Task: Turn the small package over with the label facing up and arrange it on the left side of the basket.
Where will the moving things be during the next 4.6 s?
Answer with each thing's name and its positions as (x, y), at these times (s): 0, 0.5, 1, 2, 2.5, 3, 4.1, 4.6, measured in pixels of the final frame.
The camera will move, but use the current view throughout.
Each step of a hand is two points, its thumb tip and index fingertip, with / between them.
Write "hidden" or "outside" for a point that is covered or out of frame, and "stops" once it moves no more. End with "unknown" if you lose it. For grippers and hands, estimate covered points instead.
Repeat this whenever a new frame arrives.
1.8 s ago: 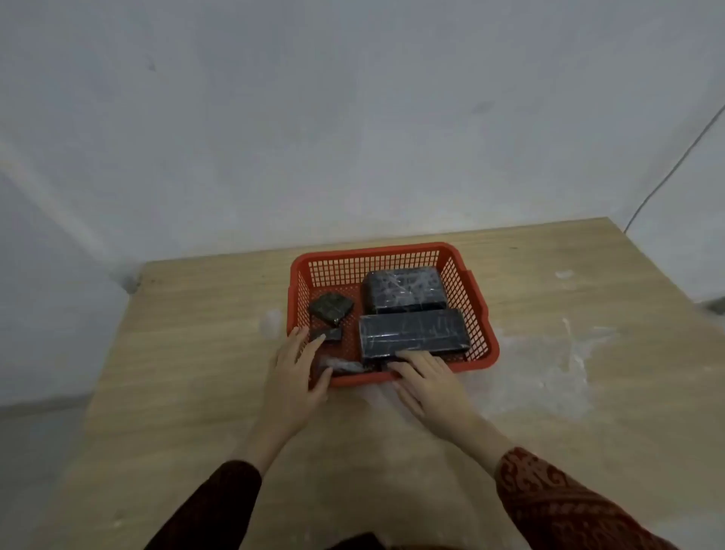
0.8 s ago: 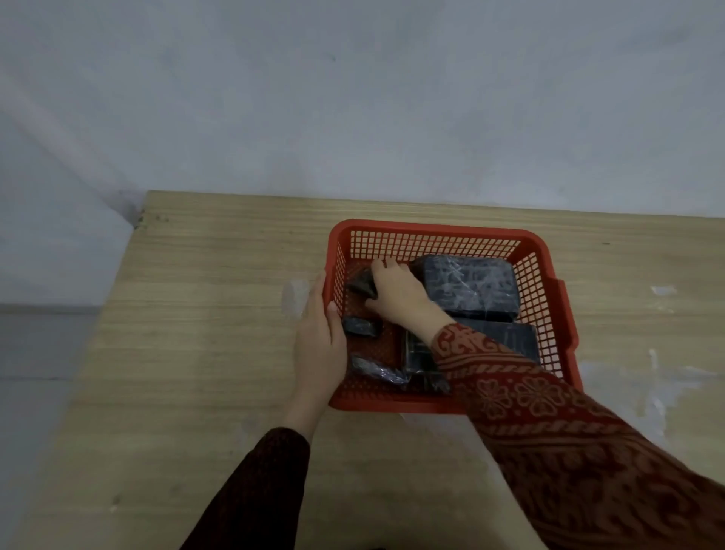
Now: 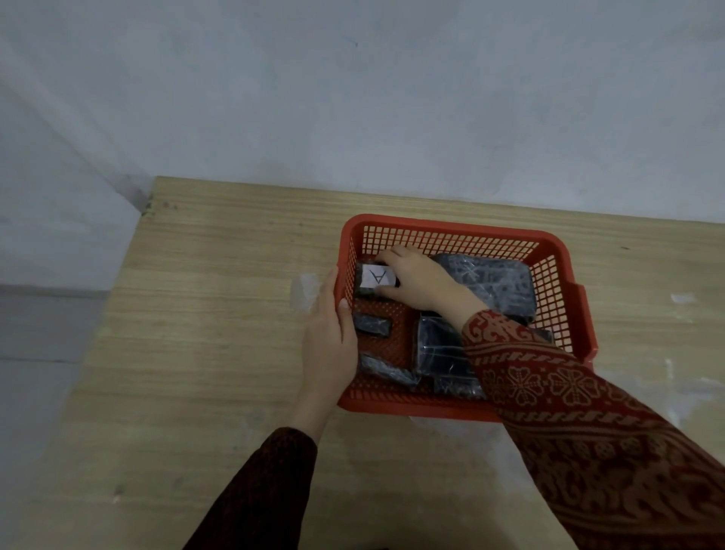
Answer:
tiny rectangular black package: (373, 324) (373, 324) (373, 324) (381, 304) (372, 300) stops
short slim black package: (389, 371) (389, 371) (389, 371) (389, 371) (389, 371) (382, 364) (380, 323) (379, 323)
large long black package: (470, 348) (470, 348) (470, 348) (470, 348) (470, 348) (470, 348) (470, 348) (489, 354)
left hand: (344, 298)/(335, 265) (345, 299)/(335, 266) (344, 300)/(335, 267) (345, 298)/(337, 266) (342, 299)/(333, 266) (343, 299)/(336, 267) (343, 298)/(335, 267) (346, 306)/(345, 284)
right hand: (377, 290)/(379, 258) (404, 288)/(378, 263) (364, 290)/(387, 255) (390, 303)/(390, 300) (393, 295)/(392, 286) (379, 372)/(382, 343) (374, 326)/(380, 306) (451, 363)/(458, 333)

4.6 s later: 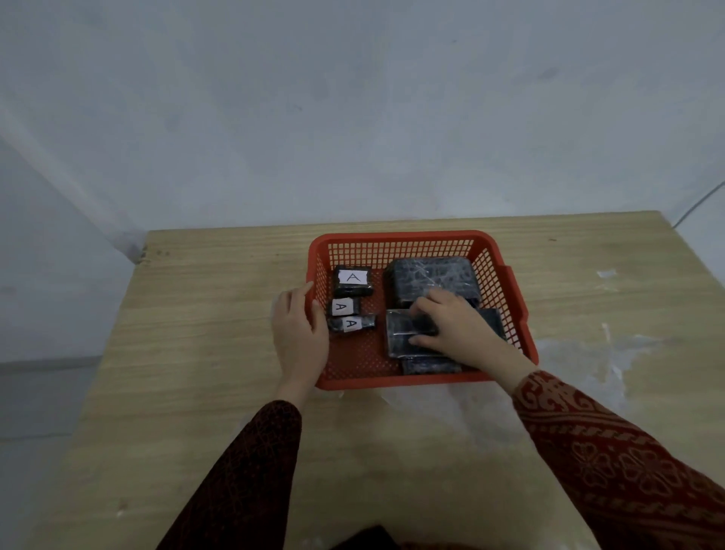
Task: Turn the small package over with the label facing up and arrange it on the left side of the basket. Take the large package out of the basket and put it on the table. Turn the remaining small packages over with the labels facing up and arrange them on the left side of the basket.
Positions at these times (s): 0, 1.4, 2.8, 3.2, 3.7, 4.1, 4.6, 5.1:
large long black package: (444, 332) (558, 373) (558, 357) stops
long thin black package: hidden (457, 335) (396, 327) (366, 340) (368, 335) stops
small flat black package: (431, 365) (431, 365) (431, 365) (431, 365) (431, 365) (430, 359) (429, 343) (366, 363)
left hand: (314, 301)/(313, 285) (386, 382)/(384, 387) (319, 333)/(310, 298) stops
right hand: (410, 340)/(413, 315) (546, 389)/(577, 364) (403, 324)/(396, 324) (369, 336)/(370, 333) (418, 362)/(415, 349) (440, 371)/(428, 353) (430, 325)/(429, 339) (371, 366)/(378, 349)

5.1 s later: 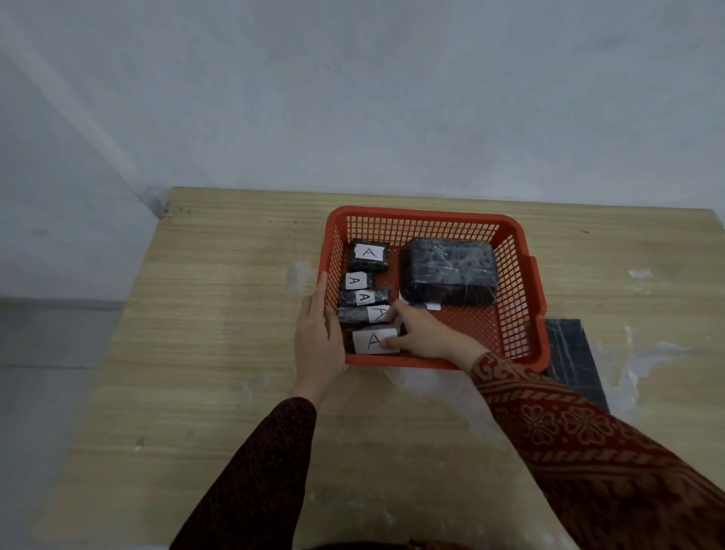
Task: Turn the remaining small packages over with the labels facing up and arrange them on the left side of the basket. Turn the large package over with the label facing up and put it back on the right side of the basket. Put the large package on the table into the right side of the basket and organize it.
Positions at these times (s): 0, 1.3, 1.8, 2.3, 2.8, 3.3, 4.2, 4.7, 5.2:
large long black package: (575, 365) (575, 365) (575, 365) (575, 365) (575, 365) (568, 370) (505, 297) (460, 327) (451, 331)
small flat black package: (375, 340) (361, 336) stops
large thick black package: (449, 270) (454, 258) (455, 262) (454, 255) (459, 255) (471, 261) stops
left hand: (330, 307)/(323, 271) (419, 258)/(405, 243) (420, 254)/(407, 238) (446, 282)/(423, 240) (447, 282)/(423, 248) (547, 349)/(552, 327) (466, 281)/(439, 275) (415, 327)/(407, 338) (408, 325)/(399, 333)
right hand: (380, 343)/(388, 327) (479, 290)/(502, 241) (488, 256)/(514, 235) (458, 279)/(480, 242) (476, 282)/(482, 253) (538, 400)/(590, 372) (586, 297)/(572, 289) (522, 305)/(520, 293) (498, 328)/(500, 307)

